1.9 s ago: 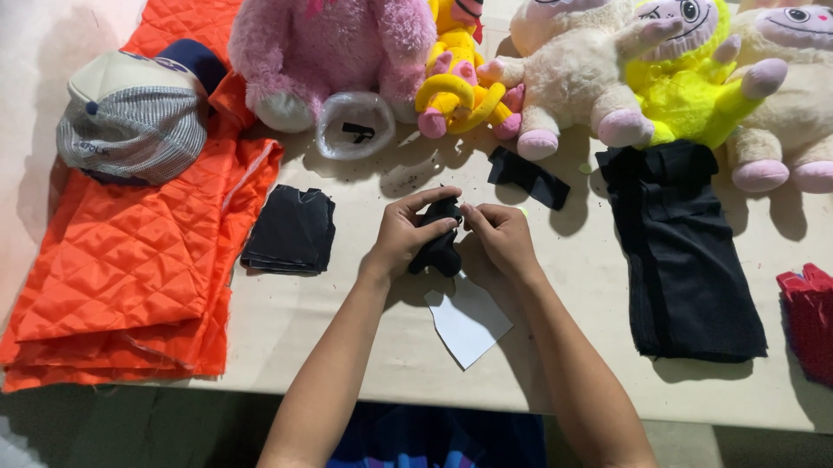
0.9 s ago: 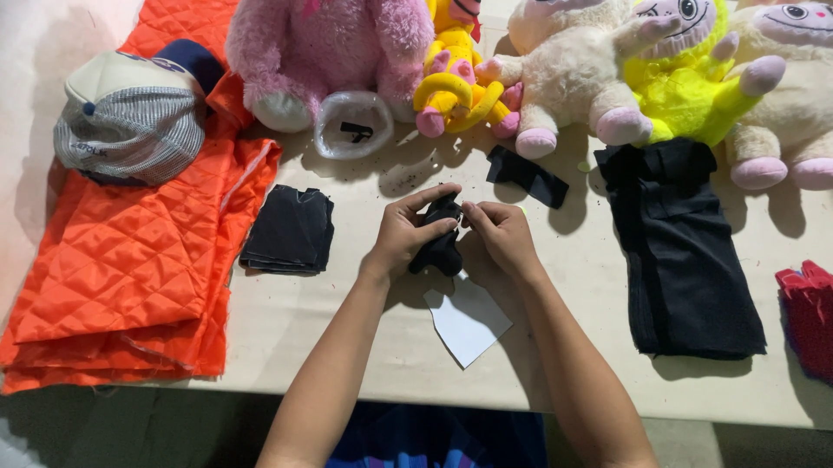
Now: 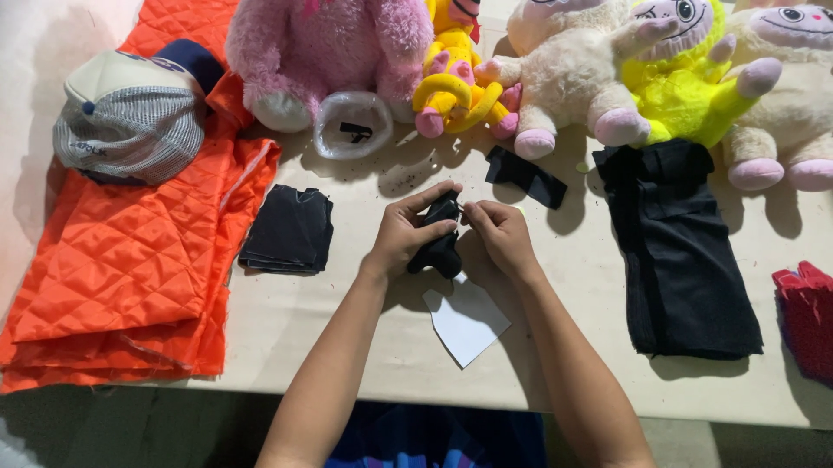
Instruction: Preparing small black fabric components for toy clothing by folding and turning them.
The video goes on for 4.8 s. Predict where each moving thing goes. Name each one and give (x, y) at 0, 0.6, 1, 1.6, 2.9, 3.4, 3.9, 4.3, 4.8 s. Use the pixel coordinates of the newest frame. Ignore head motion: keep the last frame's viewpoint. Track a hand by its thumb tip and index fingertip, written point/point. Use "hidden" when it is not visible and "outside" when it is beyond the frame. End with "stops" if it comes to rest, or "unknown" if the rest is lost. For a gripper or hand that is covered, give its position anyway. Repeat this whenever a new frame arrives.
small black fabric piece: (436, 239) (437, 243) (429, 237) (435, 261) (466, 202) (441, 202) (431, 211) (429, 200) (433, 200)
black thread snips: (462, 213) (520, 189) (565, 201) (467, 227) (516, 203) (493, 208) (491, 207) (496, 201) (495, 212)
left hand: (458, 224)/(448, 180) (458, 225)/(450, 182) (446, 218)/(434, 177) (457, 248)/(440, 169) (439, 191)/(449, 222) (458, 200)/(444, 213) (441, 185)/(425, 205) (446, 202)/(437, 210) (433, 185)/(436, 188)
right hand: (468, 198)/(464, 225) (518, 189)/(505, 205) (540, 193)/(564, 191) (447, 229)/(435, 218) (494, 195)/(495, 196) (470, 209)/(474, 208) (467, 208)/(470, 208) (468, 204)/(472, 203) (469, 211)/(472, 208)

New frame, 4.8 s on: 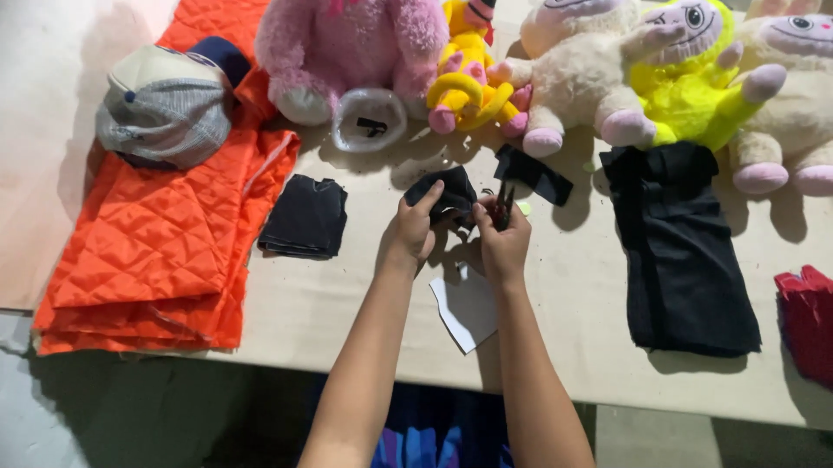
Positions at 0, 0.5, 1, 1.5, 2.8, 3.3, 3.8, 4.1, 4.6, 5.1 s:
small black fabric piece: (442, 194) (442, 192) (434, 185) (431, 178) (436, 179) (429, 176) (433, 177) (430, 176) (438, 179) (429, 178)
black thread snips: (502, 207) (500, 210) (490, 202) (468, 211) (472, 213) (469, 210) (471, 211) (468, 212) (473, 215) (464, 214)
left hand: (444, 179)/(446, 183) (472, 209)/(460, 196) (463, 188)/(448, 174) (461, 189)/(445, 176) (476, 199)/(465, 184) (469, 196)/(456, 182) (478, 201)/(462, 190) (471, 200)/(457, 183) (481, 206)/(466, 198) (470, 203)/(456, 180)
right hand: (477, 205)/(480, 203) (478, 211)/(478, 208) (496, 207)/(476, 206) (482, 207)/(461, 235) (479, 205)/(463, 228) (478, 206)/(461, 228) (482, 206)/(468, 229) (477, 205)/(460, 228) (485, 208)/(468, 230) (474, 204)/(460, 231)

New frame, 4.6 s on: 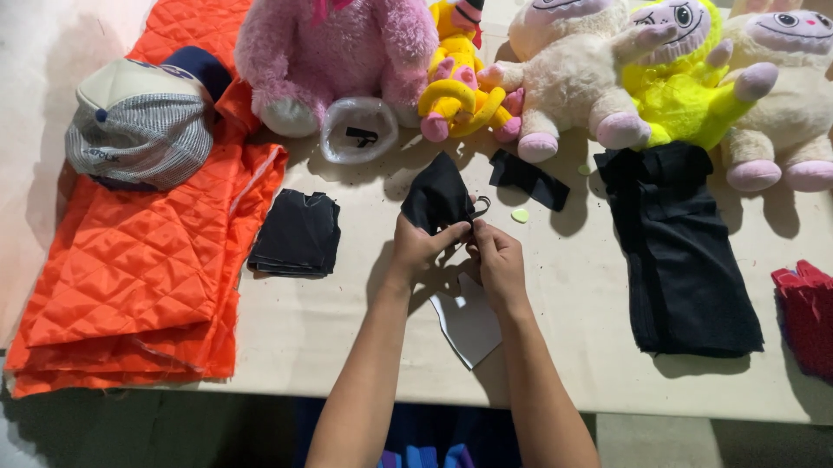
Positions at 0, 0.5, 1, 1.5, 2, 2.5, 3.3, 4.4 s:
left hand: (481, 223)/(465, 215) (469, 220)/(453, 195) (487, 221)/(467, 198) (477, 224)/(466, 200) (471, 217)/(455, 200) (473, 219)/(458, 196) (475, 224)/(464, 199) (490, 237)/(470, 196)

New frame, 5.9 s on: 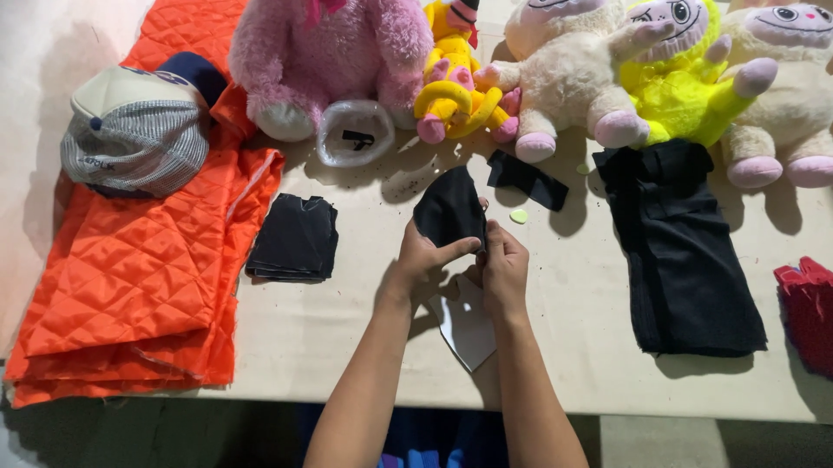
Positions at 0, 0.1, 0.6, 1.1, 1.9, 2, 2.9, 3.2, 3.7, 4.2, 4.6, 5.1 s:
small black fabric piece: (449, 209) (446, 208) (444, 207) (447, 208) (444, 210) (444, 210) (448, 229) (468, 264) (447, 250) (463, 242) (445, 239) (318, 228)
black thread snips: (485, 231) (484, 230) (483, 228) (486, 226) (491, 235) (490, 234) (509, 231) (512, 233) (495, 232) (517, 233) (527, 231) (518, 226)
left hand: (500, 246)/(472, 201) (495, 240)/(470, 198) (493, 238)/(465, 195) (485, 240)/(457, 197) (478, 244)/(447, 195) (479, 243)/(449, 195) (411, 200)/(441, 196) (475, 236)/(478, 227) (436, 221)/(440, 234) (445, 205)/(452, 199) (437, 209)/(443, 208) (302, 208)/(301, 204)
right hand: (492, 221)/(478, 252) (494, 221)/(478, 251) (491, 221)/(474, 253) (496, 221)/(481, 250) (512, 221)/(481, 246) (504, 222)/(479, 244) (486, 235)/(488, 234) (491, 229)/(493, 226) (488, 228)/(471, 231) (488, 228)/(490, 229) (512, 224)/(503, 225) (504, 225)/(494, 227)

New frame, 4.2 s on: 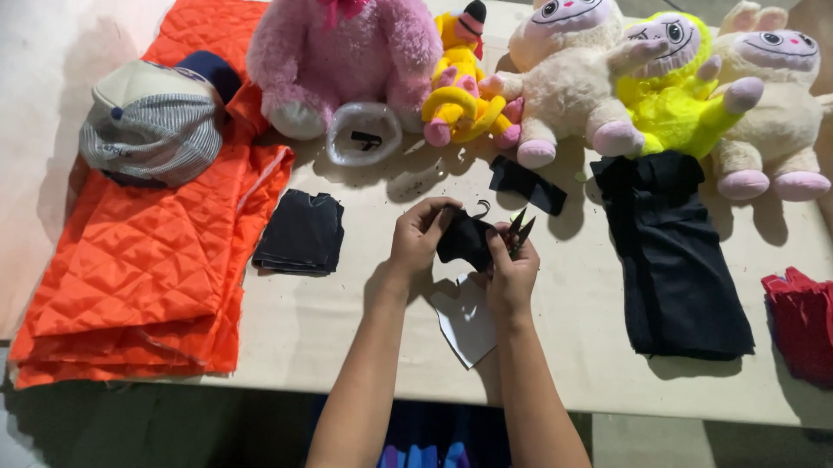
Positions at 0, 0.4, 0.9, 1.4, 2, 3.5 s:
small black fabric piece: (466, 241) (449, 237) (325, 223) (314, 227) (322, 226) (339, 230)
stack of small black fabric cutouts: (299, 231) (299, 231) (299, 231) (299, 231) (299, 231) (348, 243)
left hand: (450, 203)/(458, 198) (443, 208)/(448, 206) (311, 203)/(310, 199) (293, 203)/(290, 192) (314, 216)/(303, 192) (351, 217)/(337, 196)
right hand: (491, 227)/(492, 229) (514, 224)/(505, 226) (505, 226)/(496, 227) stops

